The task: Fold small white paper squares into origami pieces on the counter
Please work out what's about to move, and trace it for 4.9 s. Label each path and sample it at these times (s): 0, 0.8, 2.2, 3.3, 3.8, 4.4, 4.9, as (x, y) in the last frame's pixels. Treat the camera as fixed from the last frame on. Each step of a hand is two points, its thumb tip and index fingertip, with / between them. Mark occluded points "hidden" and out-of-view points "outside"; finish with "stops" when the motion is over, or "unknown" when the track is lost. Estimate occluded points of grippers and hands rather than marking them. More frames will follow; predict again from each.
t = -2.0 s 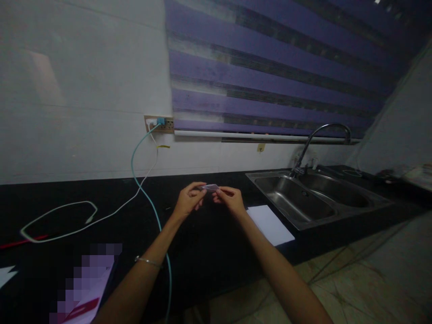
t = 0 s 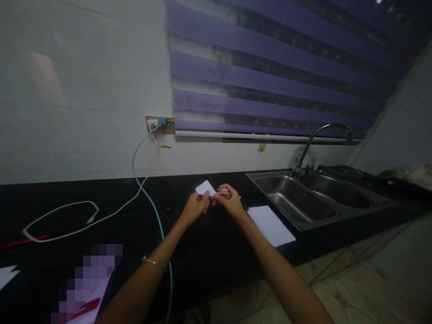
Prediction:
left hand: (210, 191)/(207, 207) (210, 190)/(207, 205) (209, 189)/(207, 191) (211, 191)/(209, 193) (212, 191)/(210, 190) (210, 191)/(207, 205) (213, 194)/(210, 210)
right hand: (215, 197)/(219, 192) (215, 195)/(218, 193) (214, 195)/(213, 191) (213, 195)/(214, 194) (214, 194)/(216, 203) (215, 193)/(216, 202) (213, 196)/(213, 205)

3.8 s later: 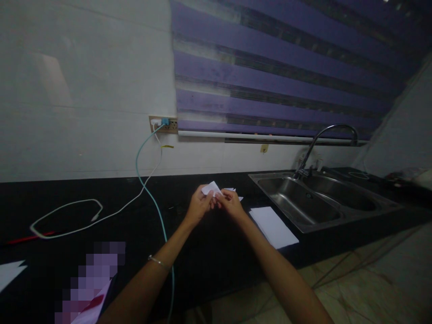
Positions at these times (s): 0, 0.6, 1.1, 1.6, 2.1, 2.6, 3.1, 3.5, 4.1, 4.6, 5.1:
left hand: (215, 191)/(212, 191) (213, 191)/(209, 205) (215, 194)/(212, 210) (217, 196)/(216, 204) (212, 192)/(207, 190) (211, 190)/(208, 187) (217, 196)/(213, 206) (215, 198)/(214, 205) (215, 197)/(215, 205) (214, 193)/(215, 198) (209, 192)/(206, 186)
right hand: (216, 194)/(218, 203) (217, 193)/(218, 202) (215, 196)/(215, 205) (212, 203)/(218, 205) (216, 196)/(219, 191) (217, 195)/(218, 189) unknown

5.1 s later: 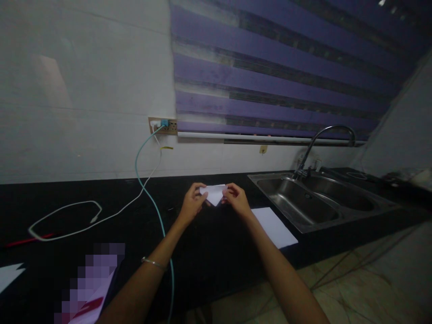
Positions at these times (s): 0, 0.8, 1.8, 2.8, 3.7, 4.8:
left hand: (209, 193)/(205, 187) (210, 196)/(206, 188) (206, 196)/(208, 194) (210, 197)/(209, 192) (210, 202)/(212, 199) (210, 193)/(207, 207)

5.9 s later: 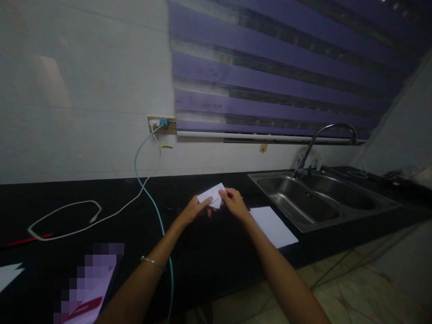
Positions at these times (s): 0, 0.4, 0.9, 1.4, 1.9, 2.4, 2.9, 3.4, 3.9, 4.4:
small folded white paper: (213, 195) (213, 201) (215, 205) (215, 209) (215, 210) (218, 205) (218, 203) (217, 207) (213, 201) (213, 197)
left hand: (213, 197)/(216, 204) (215, 201)/(215, 208) (221, 205)/(218, 212) (221, 207)/(219, 213) (221, 207)/(218, 218) (225, 214)/(217, 225) (223, 210)/(215, 225) (222, 208)/(217, 223) (219, 202)/(215, 213) (214, 194)/(214, 202)

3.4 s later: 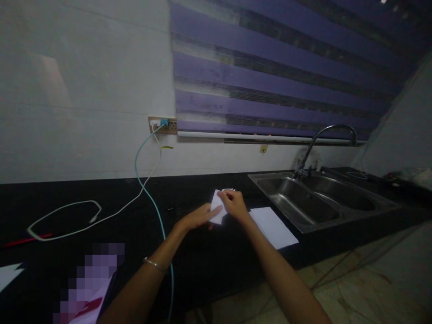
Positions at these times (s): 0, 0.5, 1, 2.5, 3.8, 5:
small folded white paper: (217, 207) (214, 201) (214, 198) (214, 204) (215, 197) (213, 199)
left hand: (222, 208)/(217, 223) (219, 203)/(216, 214) (214, 194)/(214, 202) (212, 193)/(211, 192) (210, 196)/(209, 194) (213, 199)/(214, 194)
right hand: (220, 193)/(224, 203) (218, 195)/(221, 202) (219, 194)/(218, 198) (216, 196)/(213, 199) (219, 197)/(219, 198) (219, 196)/(216, 196)

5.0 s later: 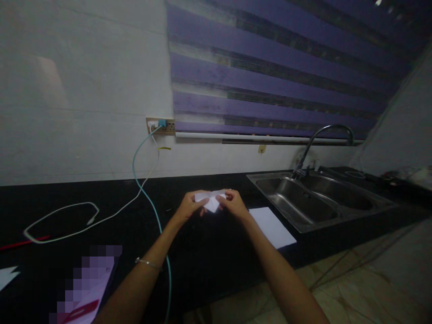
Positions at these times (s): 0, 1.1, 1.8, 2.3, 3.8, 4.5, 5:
small folded white paper: (211, 200) (211, 204) (211, 199) (212, 208) (215, 210) (215, 209) (212, 202)
left hand: (211, 199)/(212, 195) (204, 198)/(208, 201) (207, 195)/(210, 195) (210, 205)/(208, 206) (214, 207)/(212, 217) (213, 207)/(205, 221) (213, 198)/(217, 210)
right hand: (217, 197)/(215, 197) (221, 196)/(215, 200) (218, 195)/(216, 198) (217, 200)/(217, 204) (217, 202)/(218, 206) (220, 198)/(223, 206) (220, 195)/(217, 202)

